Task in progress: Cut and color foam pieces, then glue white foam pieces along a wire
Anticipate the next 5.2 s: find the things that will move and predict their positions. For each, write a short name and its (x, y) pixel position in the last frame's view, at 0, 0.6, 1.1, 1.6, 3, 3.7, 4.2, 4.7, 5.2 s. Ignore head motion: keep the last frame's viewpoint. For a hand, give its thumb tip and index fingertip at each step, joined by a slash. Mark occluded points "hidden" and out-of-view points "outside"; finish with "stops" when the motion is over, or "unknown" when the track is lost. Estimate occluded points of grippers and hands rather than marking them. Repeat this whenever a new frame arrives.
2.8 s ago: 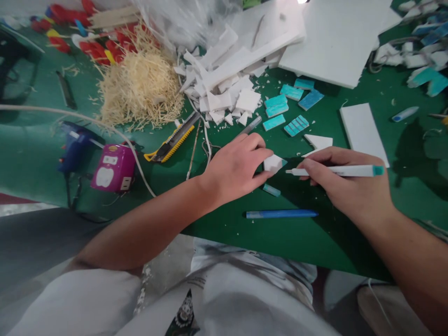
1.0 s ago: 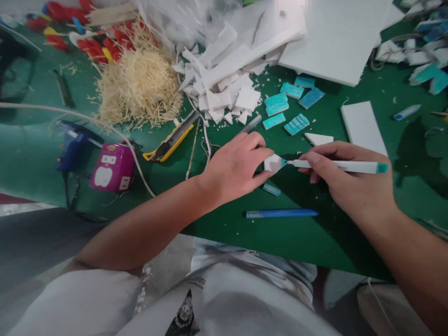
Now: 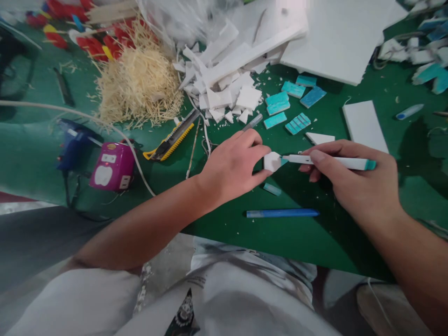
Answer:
right hand: (302, 150)/(306, 160) (304, 153)/(307, 161) (305, 153)/(305, 162) (303, 153)/(303, 158) (301, 152)/(301, 155) (302, 155)/(302, 161) (298, 155)/(298, 155) (302, 155)/(301, 161) (298, 157)/(297, 158)

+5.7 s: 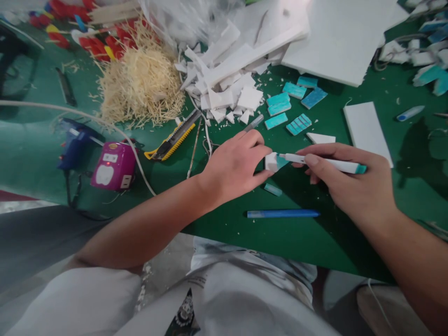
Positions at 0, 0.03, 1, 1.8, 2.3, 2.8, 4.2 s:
right hand: (300, 154)/(298, 155) (300, 154)/(298, 155) (299, 155)/(300, 161) (299, 153)/(299, 153) (299, 155)/(298, 158) (299, 158)/(300, 165) (297, 156)/(297, 161)

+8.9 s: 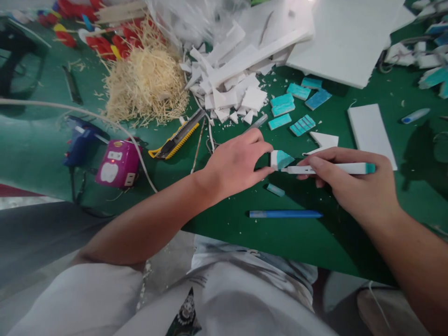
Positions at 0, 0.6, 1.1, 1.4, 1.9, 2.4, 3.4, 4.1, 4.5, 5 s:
white marker with teal end: (328, 169) (322, 160) (325, 164) (325, 168) (333, 163) (347, 158) (333, 160) (328, 161) (328, 167) (328, 159)
left hand: (268, 168)/(269, 152) (269, 166)/(269, 153) (269, 167)/(270, 152) (268, 167)/(269, 152) (262, 162)/(273, 147) (284, 172)/(267, 150) (267, 163)/(264, 151) stops
right hand: (301, 157)/(301, 163) (298, 155)/(297, 153) (300, 158)/(297, 161) (299, 160)/(299, 165) (309, 153)/(304, 158) (325, 145)/(316, 148) (310, 150)/(306, 152) (305, 153)/(301, 157) (299, 158)/(300, 162) (304, 152)/(300, 154)

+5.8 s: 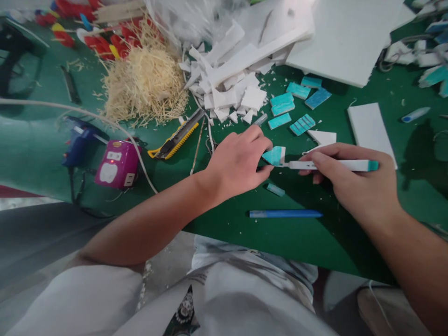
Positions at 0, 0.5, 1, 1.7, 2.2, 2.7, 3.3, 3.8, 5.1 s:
white marker with teal end: (330, 165) (327, 157) (333, 166) (328, 157) (330, 159) (330, 157) (333, 163) (333, 160) (335, 164)
right hand: (304, 153)/(301, 158) (304, 151)/(301, 150) (309, 154)/(305, 159) (307, 150)/(302, 151) (307, 149)/(303, 154) (307, 148)/(308, 150) (308, 150)/(307, 158) (309, 149)/(308, 158) (312, 152)/(310, 165)

